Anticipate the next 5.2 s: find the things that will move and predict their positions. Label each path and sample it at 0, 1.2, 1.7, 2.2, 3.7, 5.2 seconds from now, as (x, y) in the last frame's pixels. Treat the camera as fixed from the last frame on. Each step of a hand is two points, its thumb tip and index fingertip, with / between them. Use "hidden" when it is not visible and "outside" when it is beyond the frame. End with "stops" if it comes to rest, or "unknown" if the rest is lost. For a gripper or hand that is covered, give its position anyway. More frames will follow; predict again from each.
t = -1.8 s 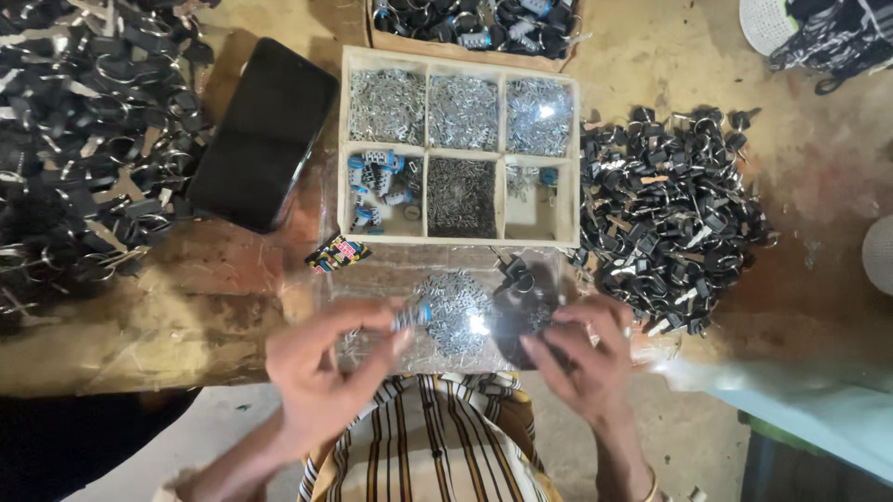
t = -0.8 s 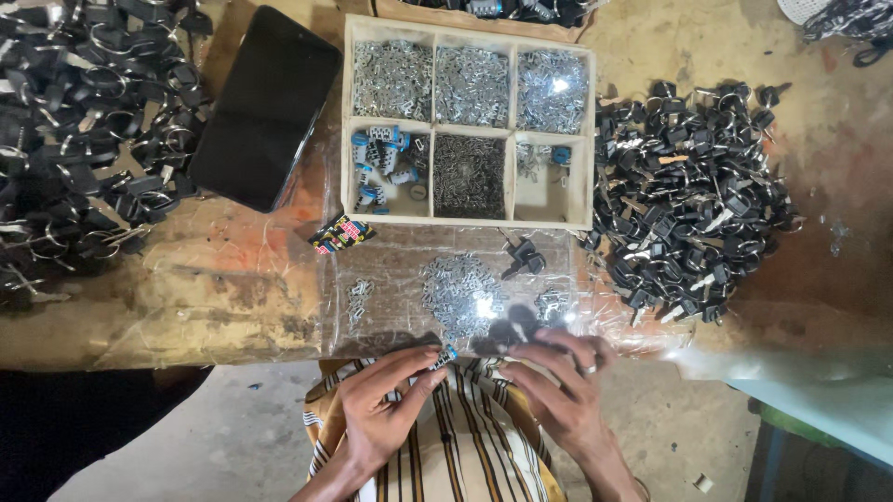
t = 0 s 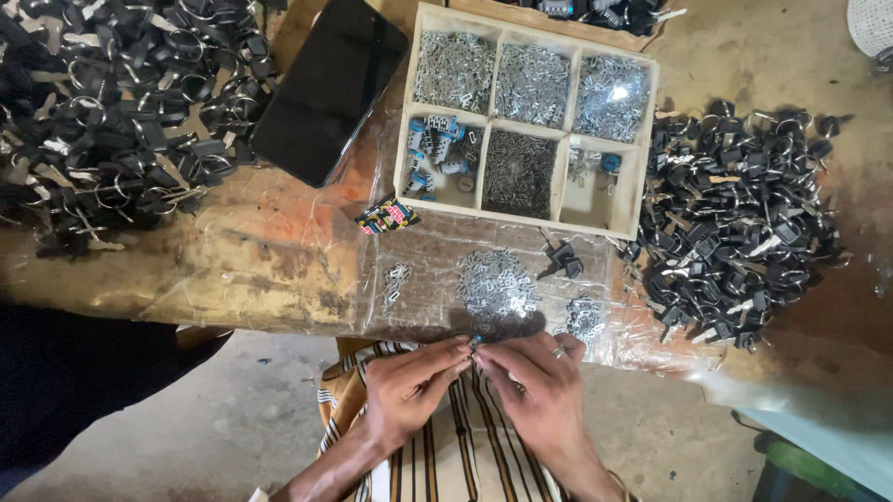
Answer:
silver lock cylinder with blue cap: (472, 344) (394, 340) (313, 357) (321, 348) (382, 336) (256, 351)
left hand: (460, 366)/(459, 347) (389, 357)/(382, 338) (303, 378)/(290, 360) (310, 374)/(303, 354) (375, 353)/(370, 334) (247, 372)/(237, 356)
right hand: (484, 362)/(486, 346) (407, 350)/(405, 343) (341, 373)/(320, 353) (360, 350)/(345, 341) (417, 356)/(420, 346) (291, 376)/(283, 338)

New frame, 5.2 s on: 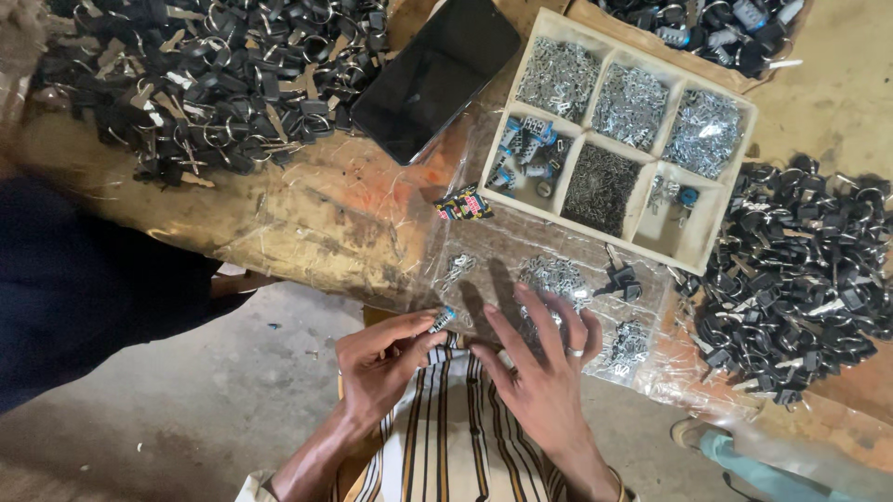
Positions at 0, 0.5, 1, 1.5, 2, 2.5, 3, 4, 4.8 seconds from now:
silver lock cylinder with blue cap: (442, 319) (464, 317) (462, 318) (449, 319) (451, 318) (482, 320) (485, 322) (645, 366) (661, 377)
black-headed keys on a ring: (621, 280) (621, 280) (621, 280) (621, 280) (621, 280) (621, 280) (621, 280) (678, 341) (580, 368)
left hand: (430, 338)/(427, 320) (456, 333)/(453, 315) (450, 338)/(448, 318) (428, 339)/(433, 321) (442, 335)/(439, 316) (468, 340)/(469, 320) (461, 341)/(470, 323) (638, 370)/(646, 356) (661, 384)/(612, 366)
right hand: (476, 351)/(486, 313) (512, 348)/(515, 331) (480, 334)/(475, 320) (450, 341)/(456, 323) (483, 354)/(486, 341) (488, 340)/(503, 330) (486, 343)/(503, 331) (787, 359)/(843, 347) (724, 405)/(741, 396)

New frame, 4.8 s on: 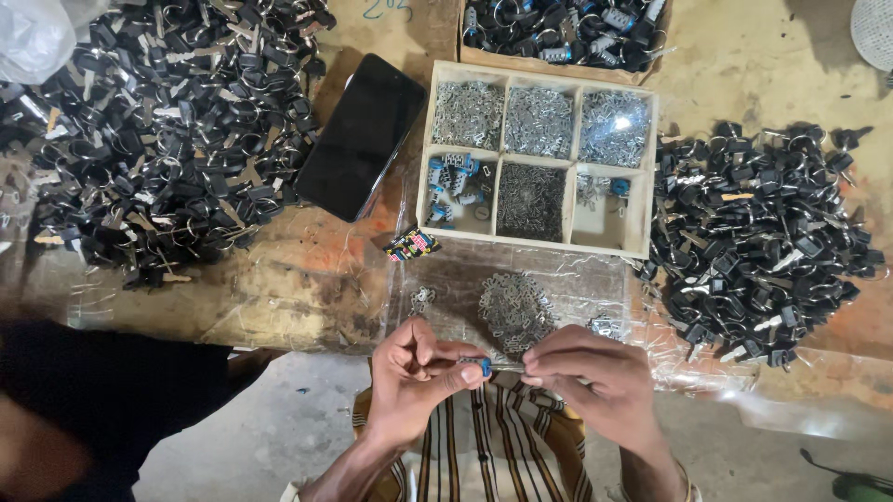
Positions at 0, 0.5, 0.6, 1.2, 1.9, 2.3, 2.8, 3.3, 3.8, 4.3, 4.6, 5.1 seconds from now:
silver lock cylinder with blue cap: (476, 365) (455, 388) (446, 387) hidden hidden hidden hidden hidden hidden hidden hidden hidden
silver lock cylinder with blue cap: (470, 198) (470, 198) (470, 198) (470, 198) hidden hidden (497, 196) (492, 188) (493, 177) (490, 185) stops
black-headed keys on a ring: hidden hidden hidden hidden (718, 238) (605, 270) (520, 232) hidden hidden hidden hidden hidden
left hand: (475, 372)/(434, 365) (448, 400)/(404, 386) (433, 401)/(394, 388) (342, 389)/(331, 371) (403, 200)/(409, 178) (400, 177)/(412, 166) (421, 162)/(431, 140) (409, 143)/(416, 118) (426, 104)/(432, 77) stops
right hand: (530, 378)/(530, 367) (500, 404)/(472, 389) (510, 389)/(471, 373) (590, 139)/(594, 118) (713, 246)/(717, 220) (601, 287)/(600, 264) (519, 248)/(520, 231) (454, 161)/(462, 151) (472, 80)/(479, 69) (459, 86)/(446, 69) (451, 86)/(441, 67) (447, 86)/(447, 60)

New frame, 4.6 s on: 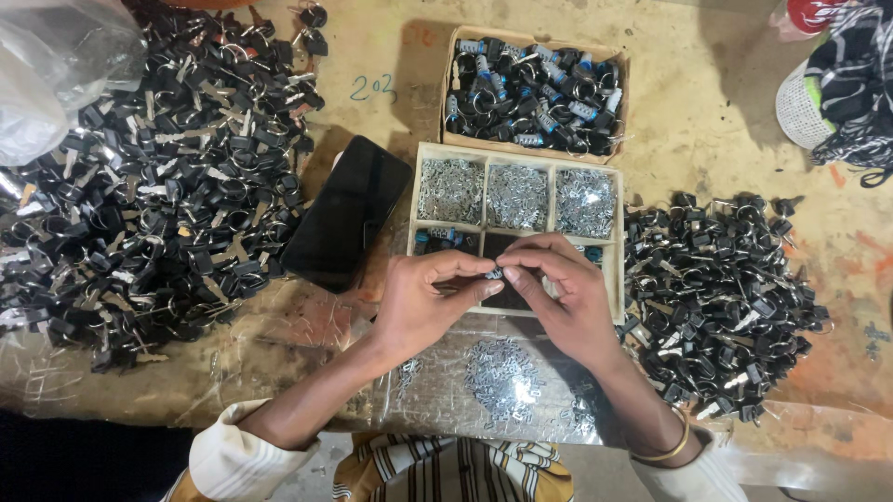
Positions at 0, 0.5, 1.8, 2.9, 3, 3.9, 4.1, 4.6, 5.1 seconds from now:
silver lock cylinder with blue cap: (494, 273) (495, 268) (491, 265) (486, 273) (484, 273) (488, 267) (488, 262) (490, 259) (489, 254)
left hand: (492, 287)/(492, 266) (489, 286)/(489, 267) (481, 280)/(482, 261) (482, 283)/(481, 265) (482, 281)/(481, 264) (477, 273)/(479, 260) (476, 273)/(476, 260) (474, 267)/(475, 255) (479, 262)/(478, 251)
right hand: (512, 276)/(503, 260) (507, 275)/(510, 256) (512, 269)/(513, 259) (500, 275)/(490, 262) (497, 275)/(490, 262) (498, 269)/(494, 258) (505, 258)/(499, 244) stops

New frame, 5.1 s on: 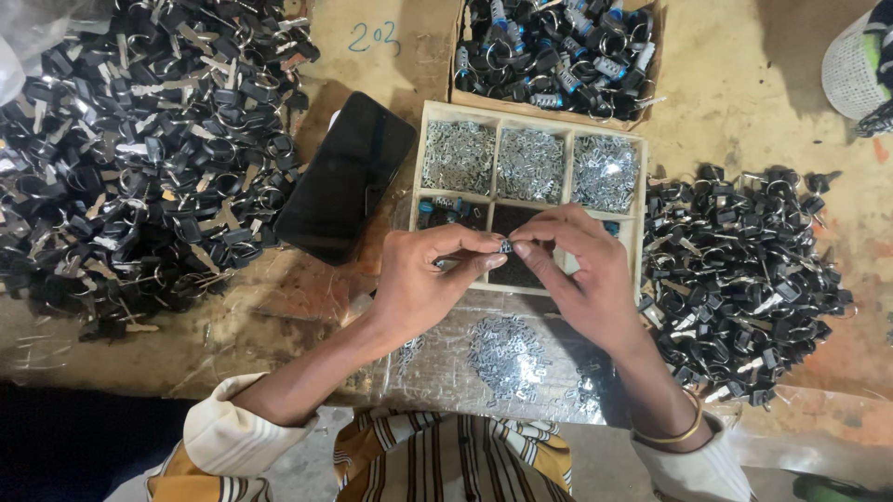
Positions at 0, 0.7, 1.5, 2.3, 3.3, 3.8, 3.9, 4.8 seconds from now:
silver lock cylinder with blue cap: (507, 247) (519, 244) (506, 253) (501, 260) (507, 494) (525, 487) stops
left hand: (494, 257)/(495, 244) (501, 257)/(499, 244) (489, 268)/(487, 255) (487, 275)/(485, 262) outside/(486, 476) outside/(511, 486) stops
right hand: (523, 250)/(520, 236) (540, 241)/(535, 227) (527, 255)/(522, 240) (572, 289)/(566, 266) (567, 500)/(594, 461) (588, 501)/(588, 496) outside/(583, 500) (559, 501)/(574, 478)

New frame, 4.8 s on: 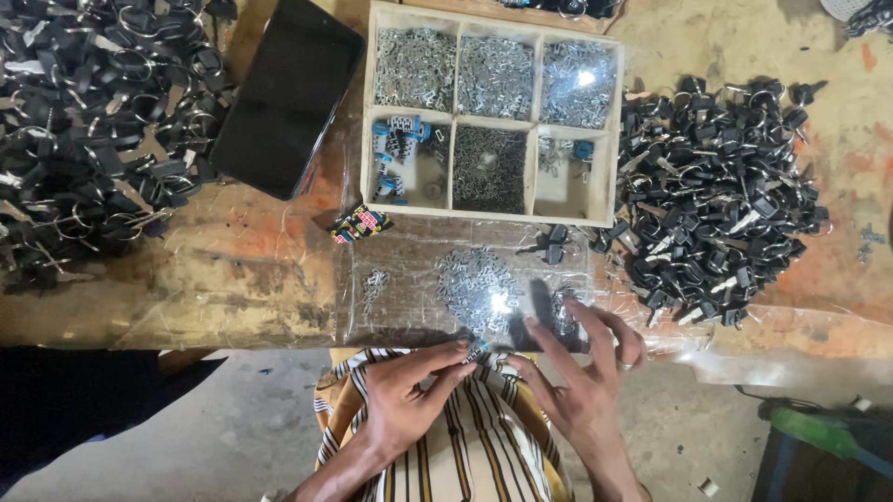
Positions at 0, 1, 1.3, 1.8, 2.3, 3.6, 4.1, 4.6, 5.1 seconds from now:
silver lock cylinder with blue cap: (476, 350) (479, 365) (484, 365) (460, 353) (434, 357) (395, 350) (407, 357) (400, 360) (412, 357)
left hand: (466, 368)/(461, 351) (471, 384)/(465, 369) (475, 381)/(468, 367) (455, 373)/(445, 355) (425, 374)/(420, 354) (384, 374)/(376, 352) (394, 382)/(391, 369) (390, 381)/(381, 363) (406, 377)/(399, 360)
right hand: (517, 369)/(532, 340) (501, 375)/(507, 363) (537, 369)/(552, 343) (530, 381)/(532, 373) (448, 373)/(452, 352) (429, 341)/(429, 332) (413, 375)/(424, 368) (433, 378)/(435, 369) (456, 353)/(461, 347)

